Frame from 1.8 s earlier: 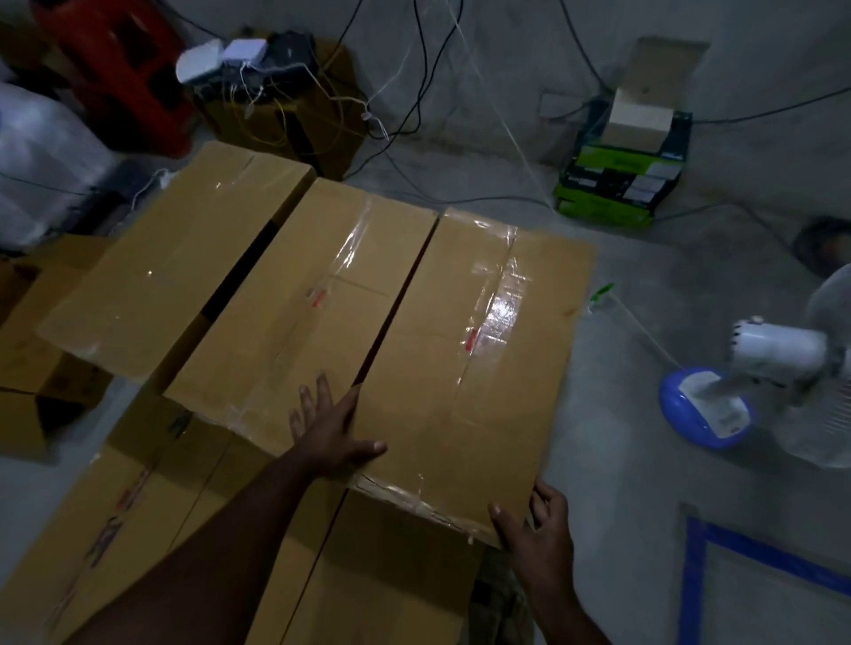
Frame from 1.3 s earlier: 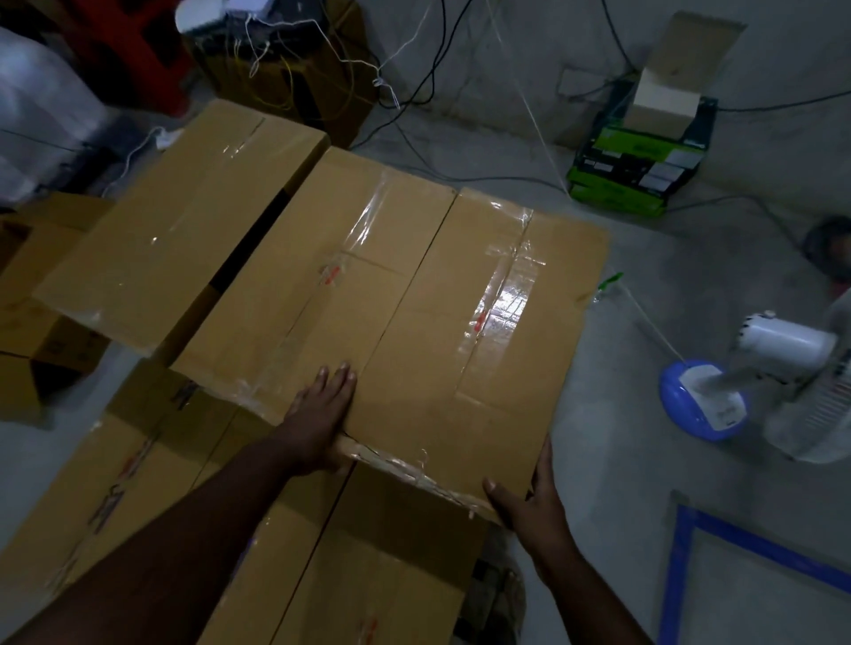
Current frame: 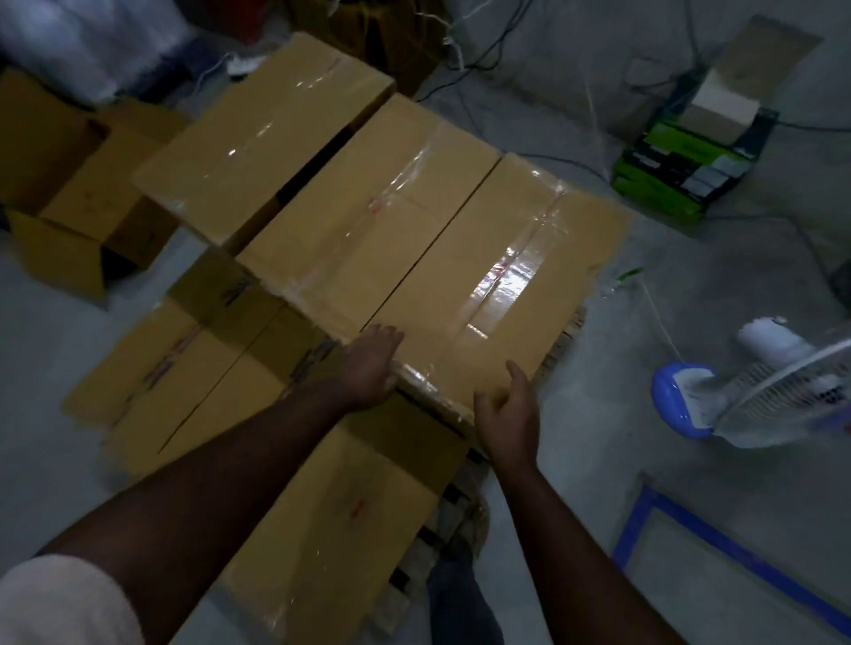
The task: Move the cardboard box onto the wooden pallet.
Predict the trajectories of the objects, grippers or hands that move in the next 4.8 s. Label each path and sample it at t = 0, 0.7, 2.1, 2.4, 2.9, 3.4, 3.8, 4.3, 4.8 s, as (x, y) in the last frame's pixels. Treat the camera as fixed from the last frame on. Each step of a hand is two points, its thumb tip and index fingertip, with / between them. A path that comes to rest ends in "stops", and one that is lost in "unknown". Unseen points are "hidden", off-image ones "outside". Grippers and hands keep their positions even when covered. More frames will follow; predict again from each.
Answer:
cardboard box with clear tape and red mark: (495, 286) (496, 304) stops
left hand: (396, 375)/(398, 327) outside unknown
right hand: (480, 393)/(508, 365) outside unknown

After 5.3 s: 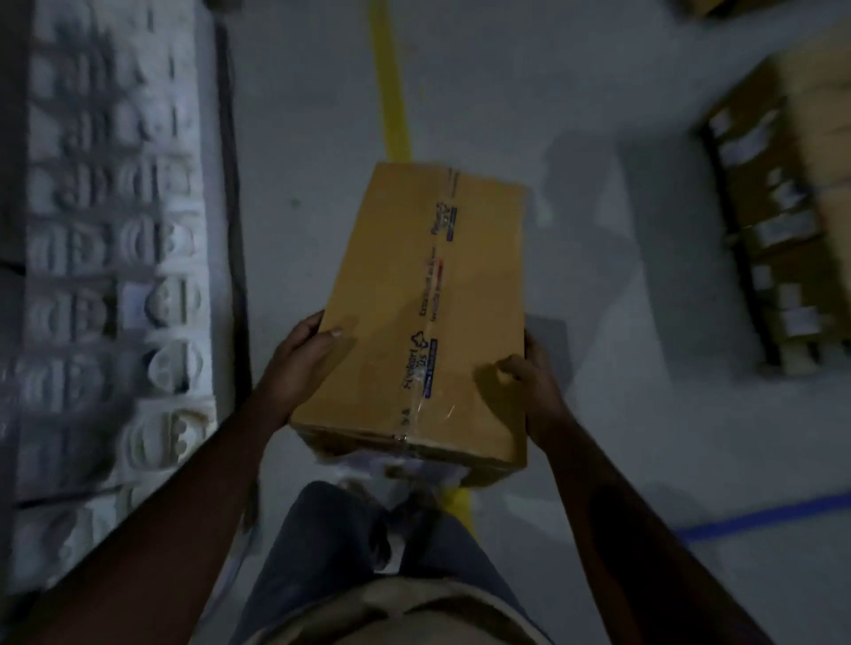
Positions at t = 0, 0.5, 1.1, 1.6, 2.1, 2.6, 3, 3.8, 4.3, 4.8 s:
boAt cardboard box with blue-printed tape: (423, 319) (598, 134) (837, 4) outside outside outside outside outside outside outside
left hand: (345, 336)/(344, 318) (557, 43)/(563, 15) outside outside outside outside outside outside outside outside
right hand: (496, 362)/(506, 329) (706, 138)/(733, 126) outside outside outside outside outside outside outside outside

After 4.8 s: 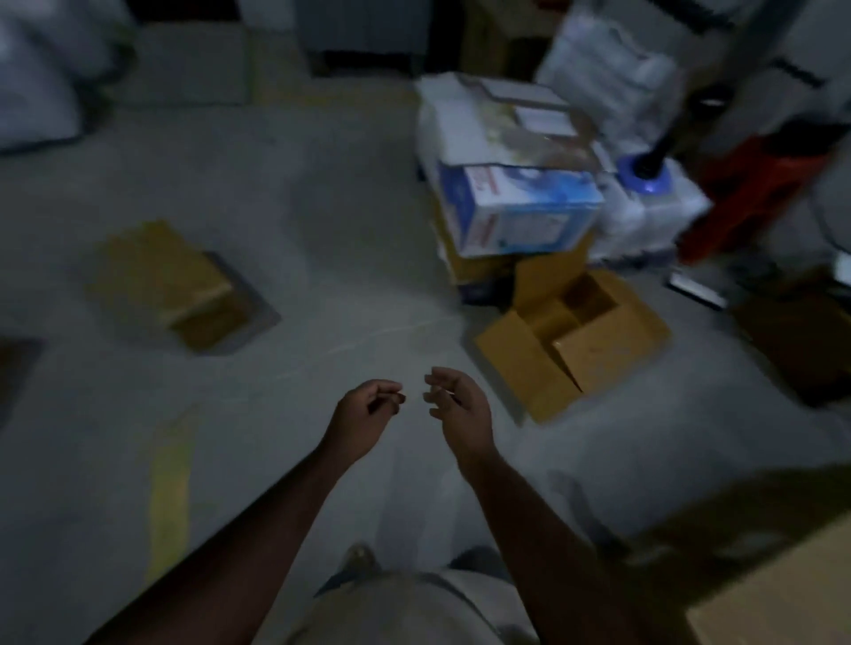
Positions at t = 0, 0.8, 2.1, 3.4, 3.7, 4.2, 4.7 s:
narrow cardboard box with torn seam: (173, 285) (173, 285) (169, 275) (231, 390) outside outside outside
left hand: (395, 401)/(402, 392) (97, 245)/(99, 243) (142, 272)/(128, 278) (96, 365)/(139, 354) outside/(195, 636) outside outside
right hand: (436, 390)/(430, 376) (133, 219)/(129, 213) (179, 260)/(188, 253) (163, 433)/(197, 430) outside outside outside

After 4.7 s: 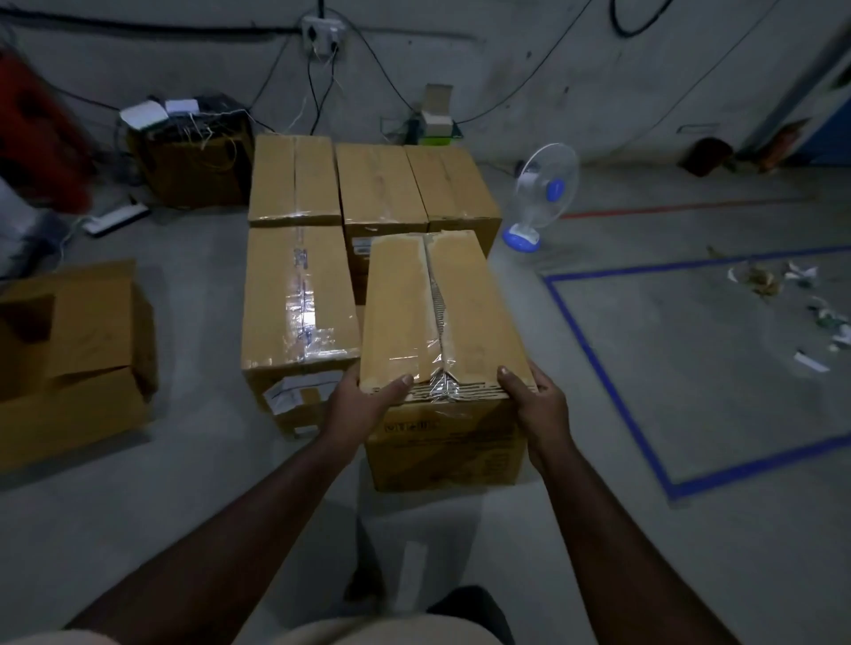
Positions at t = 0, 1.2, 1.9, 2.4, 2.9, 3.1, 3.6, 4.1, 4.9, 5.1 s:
narrow cardboard box with torn seam: (441, 348) (401, 294) (395, 298) (395, 300) (394, 300) (395, 294) (397, 284) stops
left hand: (409, 379)/(381, 361) (411, 337)/(368, 314) (385, 354)/(360, 318) (384, 355)/(361, 318) (382, 357)/(361, 317) (378, 354)/(365, 319) (331, 351)/(320, 336) outside unknown
right hand: (497, 365)/(515, 360) (447, 328)/(458, 315) (437, 332)/(453, 321) (443, 338)/(455, 325) (443, 336)/(455, 324) (444, 324)/(453, 309) (354, 294)/(349, 298) outside unknown

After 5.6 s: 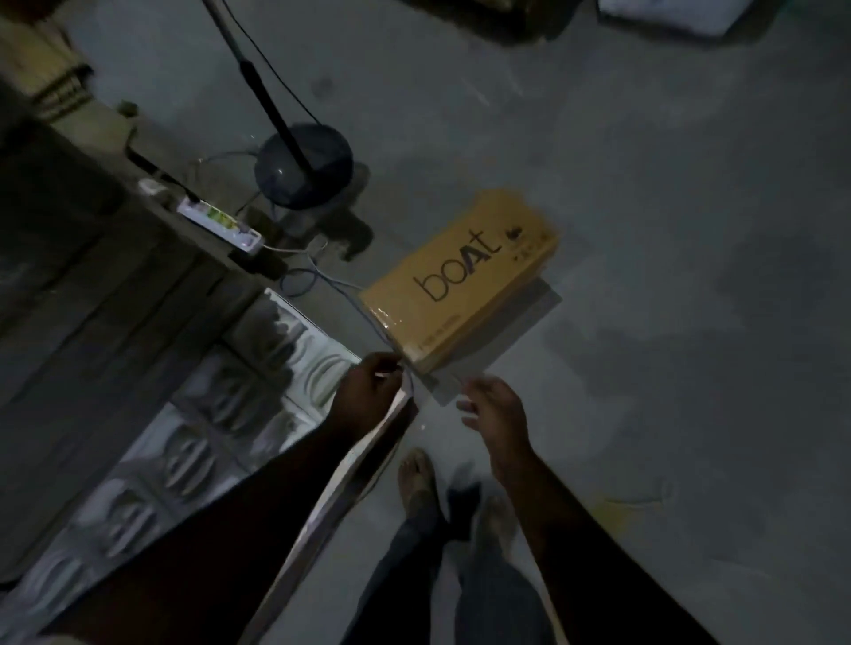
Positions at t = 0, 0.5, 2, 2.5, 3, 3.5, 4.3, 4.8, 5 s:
boAt cardboard box with barcode labels: (460, 279) (472, 277) (630, 457) outside hidden hidden hidden hidden hidden
left hand: (402, 376)/(401, 367) (409, 308)/(373, 286) (583, 430)/(607, 406) unknown
right hand: (465, 383)/(463, 385) (417, 339)/(440, 320) outside unknown

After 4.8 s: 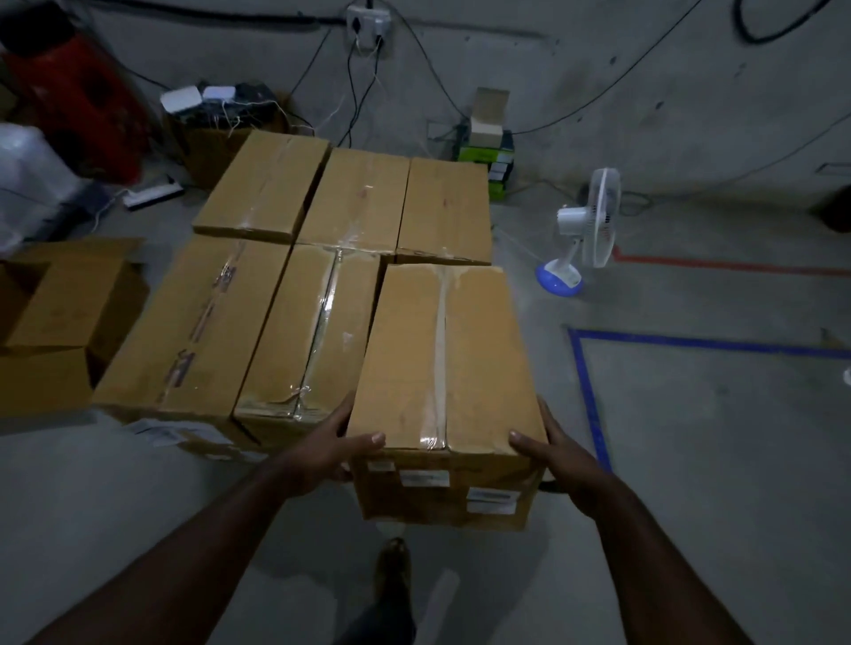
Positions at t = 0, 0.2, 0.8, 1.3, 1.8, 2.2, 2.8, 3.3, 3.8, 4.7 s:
boAt cardboard box with barcode labels: (445, 386) (436, 358) (430, 349) stops
left hand: (385, 437)/(380, 389) (392, 407)/(383, 366) (396, 422)/(364, 378) (385, 435)/(365, 378) (385, 429)/(368, 372) (388, 413)/(385, 397) (348, 553)/(358, 534) (122, 603)/(127, 581) outside (107, 299)/(109, 289)
right hand: (507, 429)/(529, 392) (489, 397)/(505, 367) (469, 422)/(495, 393) (470, 427)/(491, 395) (466, 424)/(493, 399) (462, 405)/(460, 391) (427, 514)/(421, 501) (207, 564)/(188, 556) (23, 480)/(21, 470) (141, 299)/(151, 294)

